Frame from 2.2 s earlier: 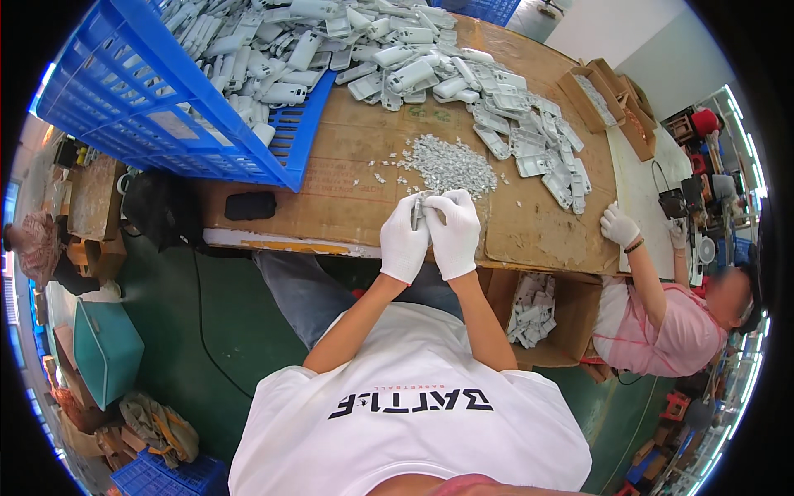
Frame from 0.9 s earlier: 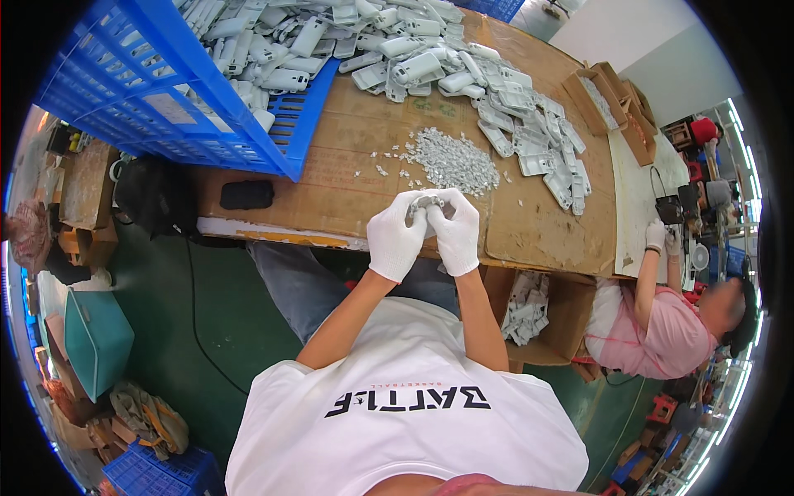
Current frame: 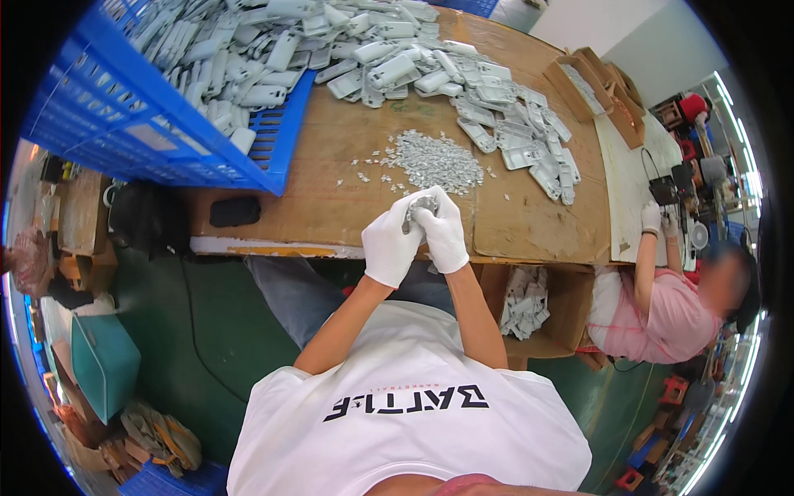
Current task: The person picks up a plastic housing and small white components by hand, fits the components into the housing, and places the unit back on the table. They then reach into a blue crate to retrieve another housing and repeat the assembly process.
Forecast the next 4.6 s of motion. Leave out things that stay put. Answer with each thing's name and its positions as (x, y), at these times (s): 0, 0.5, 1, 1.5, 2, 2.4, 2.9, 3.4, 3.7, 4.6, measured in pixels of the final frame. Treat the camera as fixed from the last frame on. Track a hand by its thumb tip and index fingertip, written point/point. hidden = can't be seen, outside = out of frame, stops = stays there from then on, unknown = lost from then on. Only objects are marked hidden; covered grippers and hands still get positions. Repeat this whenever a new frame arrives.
white plastic housing: (419, 211) (587, 202) (599, 204) (599, 204) hidden hidden hidden hidden hidden hidden
white plastic housing: hidden hidden hidden (448, 92) (433, 192) (424, 194) (412, 201) (415, 210) (419, 208) (466, 204)
left hand: (419, 218)/(418, 198) (480, 137)/(485, 134) (481, 123)/(478, 122) (460, 107)/(455, 101) (432, 193)/(424, 170) (424, 199)/(418, 180) (413, 201)/(410, 184) (414, 210)/(414, 190) (414, 215)/(417, 188) (449, 209)/(456, 184)
right hand: (418, 209)/(415, 205) (588, 201)/(584, 207) (489, 179)/(494, 179) (491, 176)/(492, 175) (441, 186)/(441, 174) (432, 184)/(438, 172) (426, 198)/(422, 183) (425, 208)/(417, 194) (422, 209)/(415, 193) (456, 205)/(454, 187)

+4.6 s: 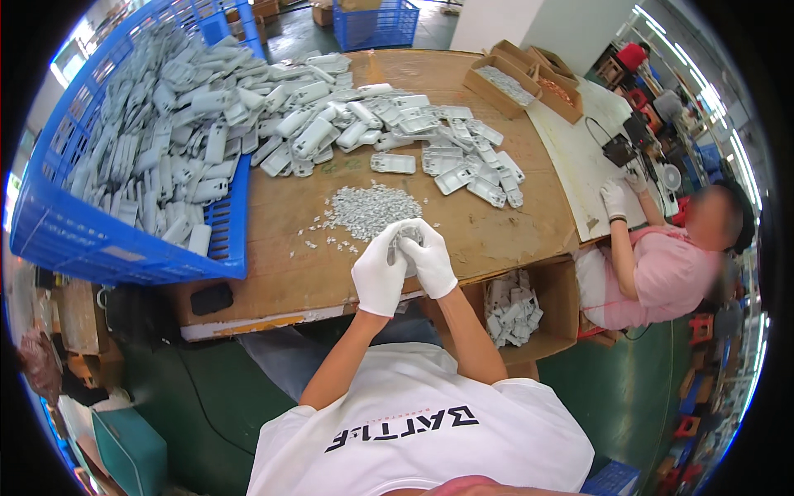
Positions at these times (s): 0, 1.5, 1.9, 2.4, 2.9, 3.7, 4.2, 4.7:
white plastic housing: (403, 243) (562, 177) stops
white plastic housing: (393, 162) (385, 157) (294, 222) (302, 244) (348, 255) (351, 260) (372, 262) (373, 265)
left hand: (397, 250)/(395, 225) (369, 164)/(368, 159) (304, 221)/(308, 203) (297, 247)/(296, 230) (349, 256)/(330, 228) (356, 265)/(350, 248) (375, 264)/(368, 247) (371, 268)/(365, 252)
right hand: (404, 243)/(397, 227) (552, 184)/(555, 183) (445, 216)/(447, 208) (417, 201)/(422, 200) (429, 201)/(429, 201) (362, 259)/(364, 253) (376, 257)/(378, 237) (374, 258)/(370, 251)

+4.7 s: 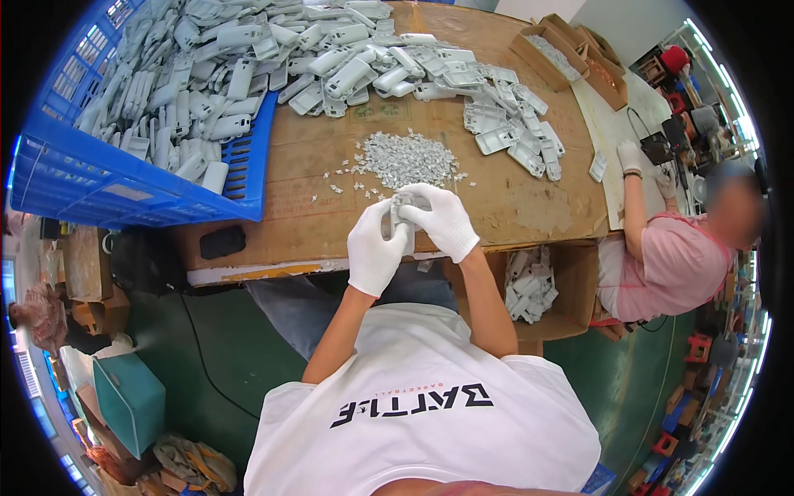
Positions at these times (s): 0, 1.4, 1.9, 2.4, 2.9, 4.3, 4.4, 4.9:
white plastic housing: (402, 219) (394, 221) (401, 227) (422, 227) (414, 205) (612, 167) stops
white plastic housing: (494, 141) (494, 141) (494, 141) (494, 141) (494, 141) (494, 141) (491, 142) (352, 228)
left hand: (400, 222)/(395, 204) (390, 226)/(388, 202) (405, 237)/(402, 211) (425, 239)/(424, 217) (413, 214)/(409, 191) (297, 176)/(302, 169) (296, 177)/(302, 169) (353, 236)/(351, 204)
right hand: (403, 212)/(399, 204) (397, 219)/(387, 203) (405, 225)/(398, 217) (422, 228)/(421, 226) (429, 214)/(430, 195) (494, 156)/(491, 149) (494, 154)/(490, 148) (375, 253)/(367, 246)

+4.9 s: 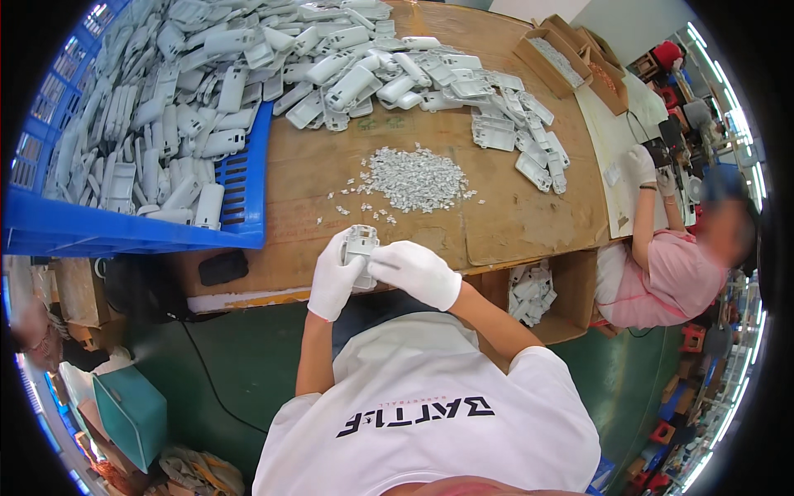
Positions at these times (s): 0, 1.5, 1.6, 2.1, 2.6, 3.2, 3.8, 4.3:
white plastic housing: (362, 254) (370, 233) (370, 232) (381, 227) (394, 223) (401, 223) (435, 224) (441, 225)
left hand: (361, 258)/(357, 224) (371, 233)/(363, 217) (373, 229)/(364, 215) (383, 224)/(375, 219) (396, 226)/(387, 207) (402, 228)/(392, 209) (419, 223)/(413, 201) (426, 227)/(422, 207)
right hand: (385, 277)/(377, 270) (384, 224)/(373, 201) (383, 223)/(374, 202) (393, 221)/(385, 215) (402, 219)/(389, 207) (400, 217)/(398, 219) (441, 227)/(436, 209) (437, 224)/(434, 195)

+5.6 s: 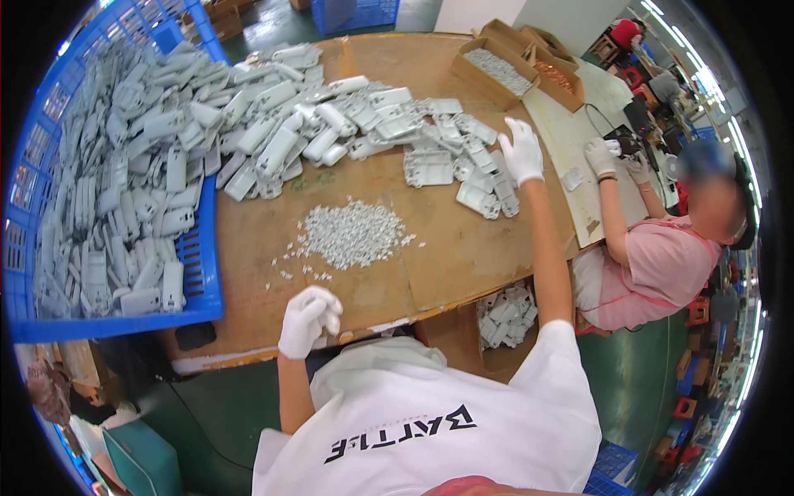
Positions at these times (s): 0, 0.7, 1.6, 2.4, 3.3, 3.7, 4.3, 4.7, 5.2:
white plastic housing: hidden (349, 236) (261, 319) (275, 319) (273, 307) (282, 308) (297, 302) (309, 301) (390, 265)
left hand: (321, 300)/(330, 305) (336, 289)/(343, 271) (294, 298)/(281, 282) (305, 294)/(295, 278) (309, 282)/(297, 263) (317, 284)/(305, 271) (326, 282)/(316, 269) (332, 281)/(320, 265) (375, 273)/(369, 246)
right hand: (503, 136)/(509, 119) (383, 235)/(377, 228) (304, 234)/(304, 233) (307, 289)/(293, 271) (313, 276)/(296, 255) (313, 277)/(304, 270) (325, 273)/(317, 269) (336, 279)/(336, 256) (396, 284)/(396, 275)

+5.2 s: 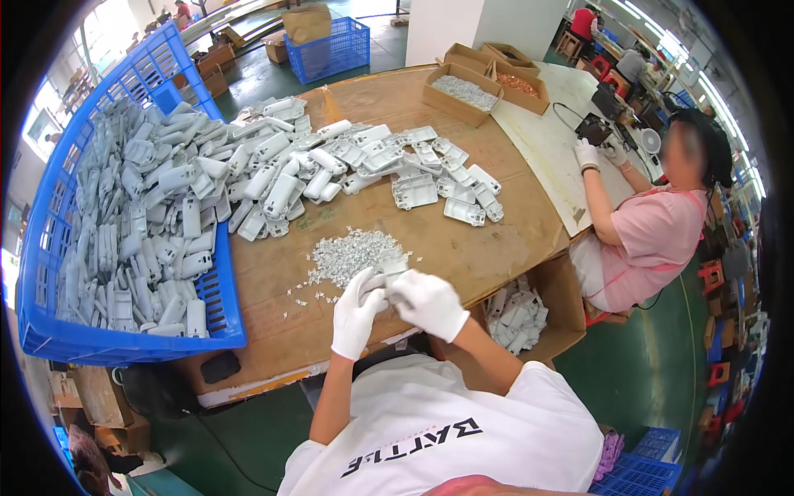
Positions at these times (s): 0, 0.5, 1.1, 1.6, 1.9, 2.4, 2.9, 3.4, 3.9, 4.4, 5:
white plastic housing: (386, 275) (546, 175) (547, 173) (547, 173) hidden hidden hidden hidden hidden hidden hidden
white plastic housing: hidden hidden (467, 180) (292, 338) (301, 338) (302, 326) (315, 323) (315, 324) (316, 328) (323, 326) (323, 322)
left hand: (377, 291)/(369, 270) (307, 326)/(309, 315) (313, 324)/(316, 314) (297, 340)/(292, 330) (305, 341)/(300, 327) (312, 324)/(292, 314) (320, 326)/(303, 314) (321, 326)/(308, 314) (314, 323)/(306, 317) (318, 324)/(310, 318) (326, 323)/(311, 311)
right hand: (399, 299)/(397, 291) (544, 174)/(547, 173) (464, 176)/(470, 173) (335, 314)/(321, 299) (321, 280)/(316, 277) (302, 327)/(300, 322) (314, 317)/(312, 311) (315, 317)/(310, 313) (324, 318)/(305, 307) (329, 319)/(311, 311) (324, 318)/(313, 312)

